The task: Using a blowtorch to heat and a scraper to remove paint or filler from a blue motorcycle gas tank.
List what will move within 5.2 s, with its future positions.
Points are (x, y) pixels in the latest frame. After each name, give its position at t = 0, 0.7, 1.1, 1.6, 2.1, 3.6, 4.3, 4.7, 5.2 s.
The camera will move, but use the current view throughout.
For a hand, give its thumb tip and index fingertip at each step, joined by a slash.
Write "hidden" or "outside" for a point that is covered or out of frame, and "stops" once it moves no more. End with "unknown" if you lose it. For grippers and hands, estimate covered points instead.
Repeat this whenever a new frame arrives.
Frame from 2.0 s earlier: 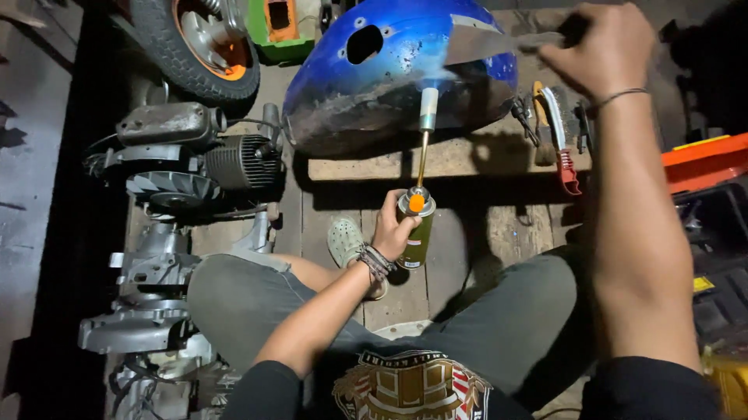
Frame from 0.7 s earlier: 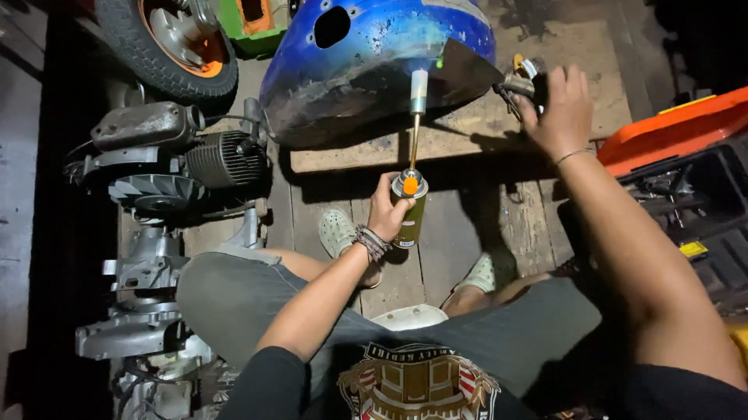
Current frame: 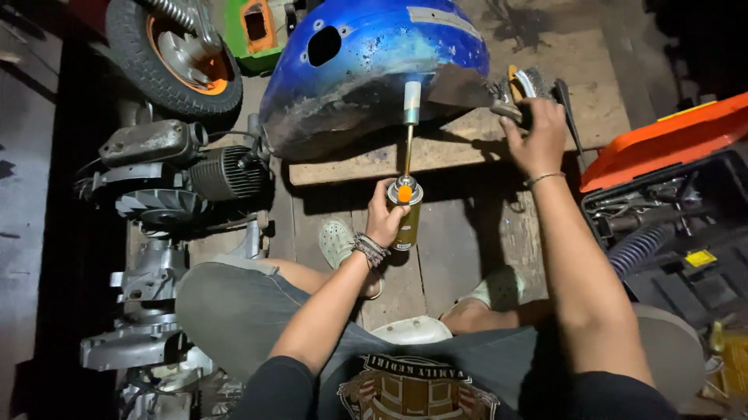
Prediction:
wide metal scraper: (482, 97) (479, 85) (489, 83) (494, 81) (489, 85) (482, 83) stops
right hand: (501, 122)/(517, 104) (502, 107)/(517, 90) (514, 107)/(531, 92) (515, 106)/(535, 95) (509, 109)/(528, 98) (494, 112)/(509, 98) (500, 111)/(512, 95) stops

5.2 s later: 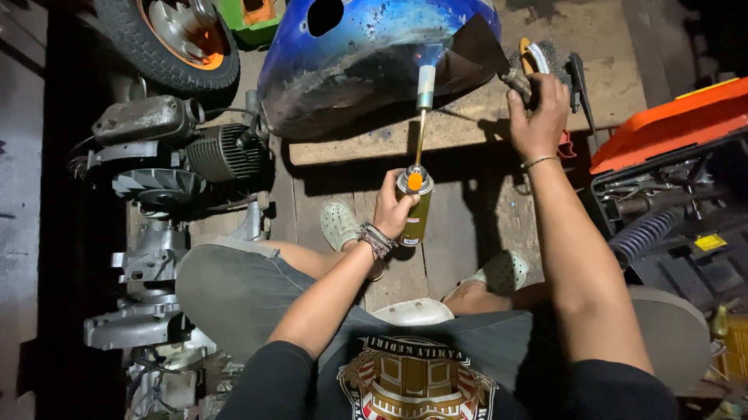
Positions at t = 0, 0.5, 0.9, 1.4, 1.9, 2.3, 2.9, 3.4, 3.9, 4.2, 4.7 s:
wide metal scraper: (496, 62) (497, 61) (498, 64) (499, 63) (495, 63) (493, 69) (492, 71) (488, 72) stops

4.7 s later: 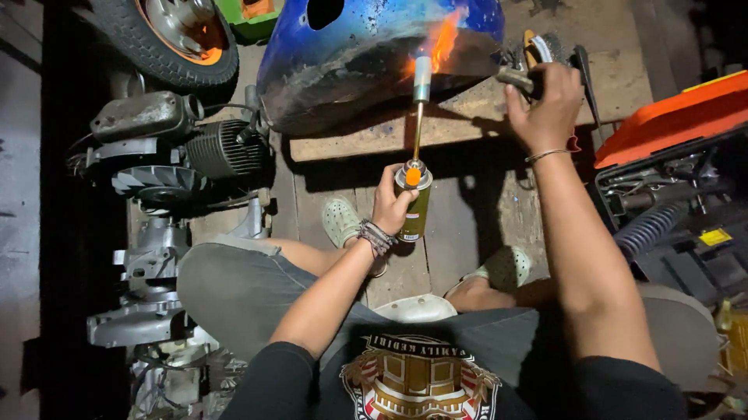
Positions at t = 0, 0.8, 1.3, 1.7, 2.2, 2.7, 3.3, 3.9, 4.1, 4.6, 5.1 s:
wide metal scraper: (487, 66) (492, 63) (484, 63) (486, 56) (469, 59) (477, 48) (458, 22) (474, 8) (493, 13) (446, 10) (435, 1)
right hand: (517, 87)/(537, 71) (523, 81)/(545, 72) (516, 80)/(537, 69) (516, 74)/(539, 58) (500, 74)/(522, 58) (511, 68)/(527, 56) (491, 41)/(509, 30) (521, 22)/outside (541, 32)/(552, 5) (492, 18)/outside (481, 11)/outside

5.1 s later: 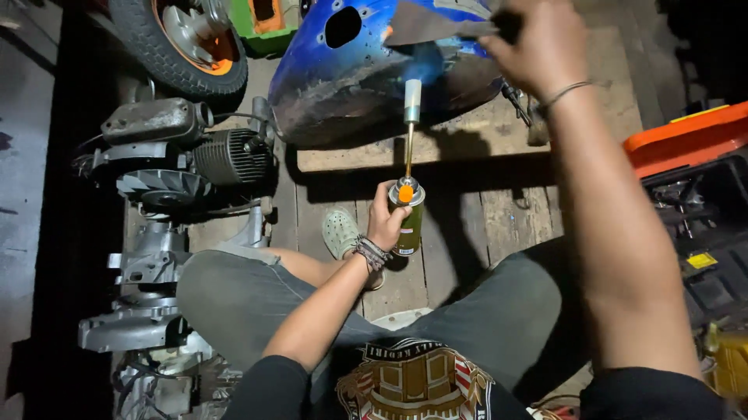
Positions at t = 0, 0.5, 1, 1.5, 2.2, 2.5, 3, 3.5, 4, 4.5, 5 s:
blowtorch with olive gas canister: (406, 197) (405, 197) (401, 196) (401, 198) (400, 197) (399, 197) (402, 197) (417, 192) (413, 199) (420, 192) (413, 182)
wide metal scraper: (446, 28) (476, 28) (455, 38) (442, 45) (427, 35) (487, 41) (501, 76) (521, 81) (525, 65) (499, 88) (491, 67)
left hand: (403, 210)/(401, 186) (403, 210)/(399, 186) (400, 209)/(396, 185) (400, 211)/(396, 186) (399, 211)/(395, 186) (398, 212)/(394, 187) (401, 210)/(396, 186) (415, 207)/(411, 186) (411, 212)/(409, 190) (418, 203)/(413, 184) (408, 195)/(407, 175)
right hand: (489, 39)/(501, 15) (520, 36)/(530, 9) (500, 40)/(511, 14) (485, 44)/(502, 22) (472, 40)/(485, 19) (532, 57)/(540, 36) (538, 104)/(545, 89) (572, 101)/(589, 79) (565, 89)/(583, 71) (548, 106)/(557, 82) (546, 82)/(553, 51)

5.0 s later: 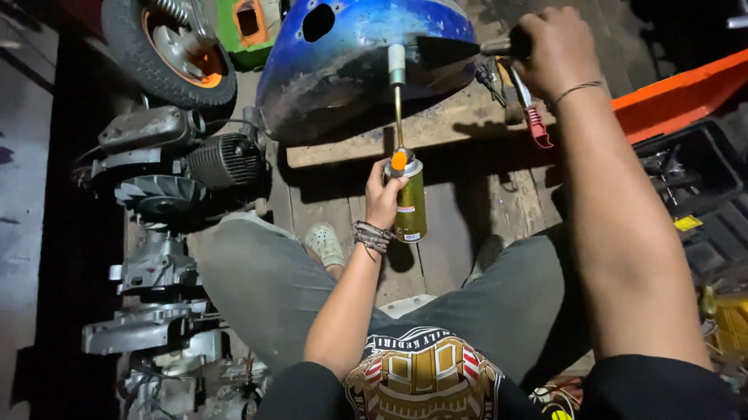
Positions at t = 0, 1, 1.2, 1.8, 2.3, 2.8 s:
blowtorch with olive gas canister: (403, 168) (376, 164) (375, 164) (368, 162) stops
wide metal scraper: (467, 49) (412, 25) (438, 14) (439, 7) (414, 2) (383, 13)
left hand: (400, 181)/(396, 162) (376, 180)/(372, 159) (375, 180)/(370, 158) (369, 178)/(362, 156) stops
right hand: (521, 59)/(524, 28) (453, 36)/(462, 13) (485, 18)/outside (483, 4)/outside outside (416, 10)/outside

